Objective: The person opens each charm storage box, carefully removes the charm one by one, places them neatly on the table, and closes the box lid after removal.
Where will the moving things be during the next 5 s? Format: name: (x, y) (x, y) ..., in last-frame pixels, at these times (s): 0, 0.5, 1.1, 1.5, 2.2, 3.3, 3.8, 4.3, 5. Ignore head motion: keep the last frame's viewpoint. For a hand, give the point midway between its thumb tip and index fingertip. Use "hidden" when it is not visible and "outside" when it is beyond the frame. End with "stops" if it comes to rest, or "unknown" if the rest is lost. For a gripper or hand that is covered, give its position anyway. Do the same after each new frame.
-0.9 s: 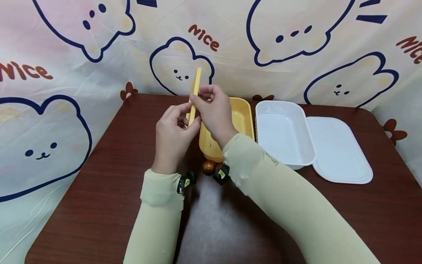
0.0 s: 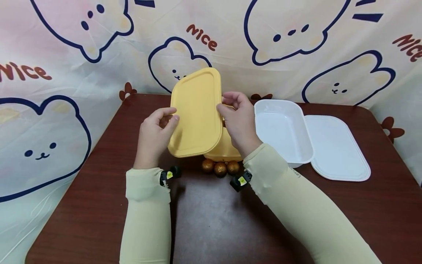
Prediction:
yellow box lid: (196, 113) (200, 113) (209, 114) (219, 118) (225, 124) (221, 126) stops
left hand: (173, 113) (167, 117) (178, 116) (189, 120) (197, 123) (193, 123) (192, 125) stops
right hand: (216, 101) (226, 102) (229, 107) (239, 112) (245, 124) (242, 131) (243, 127) (260, 125) (301, 123)

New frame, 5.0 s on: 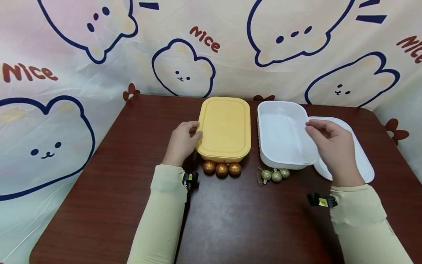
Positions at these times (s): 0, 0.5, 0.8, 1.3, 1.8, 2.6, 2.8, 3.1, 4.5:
left hand: (197, 127) (197, 128) (197, 127) (201, 124) (210, 124) (241, 133) (249, 136) (269, 143) (332, 185)
right hand: (303, 124) (324, 128) (328, 135) (341, 144) (360, 149) (371, 163) (369, 164) (370, 162) (372, 162)

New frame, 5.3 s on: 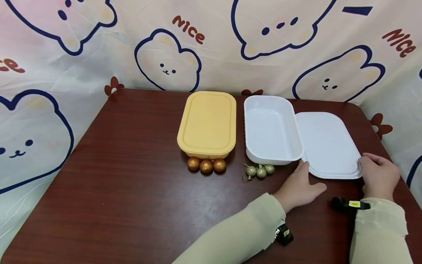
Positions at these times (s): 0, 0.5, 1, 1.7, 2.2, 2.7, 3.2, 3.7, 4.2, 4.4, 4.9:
white box lid: (327, 144) (330, 142) (333, 139) (337, 137) (348, 135) (344, 135) (328, 138) (334, 140) (334, 142) (333, 141) (321, 135)
left hand: (312, 170) (312, 169) (309, 168) (309, 169) (334, 162) (354, 145) (329, 137) (315, 133) (311, 135) (309, 135) (292, 132)

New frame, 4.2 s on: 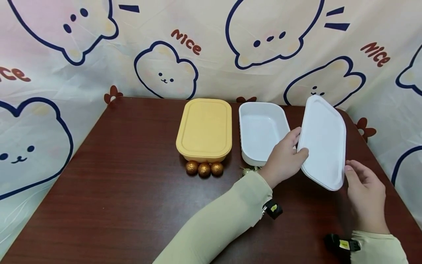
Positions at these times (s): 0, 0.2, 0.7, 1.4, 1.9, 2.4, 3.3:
white box lid: (322, 143) (321, 142) (311, 136) (276, 127) (267, 129) (266, 132) hidden
left hand: (301, 136) (299, 136) (284, 134) (250, 130) (242, 134) (240, 137) unknown
right hand: (344, 163) (340, 164) (330, 154) (300, 133) (291, 134) (289, 136) unknown

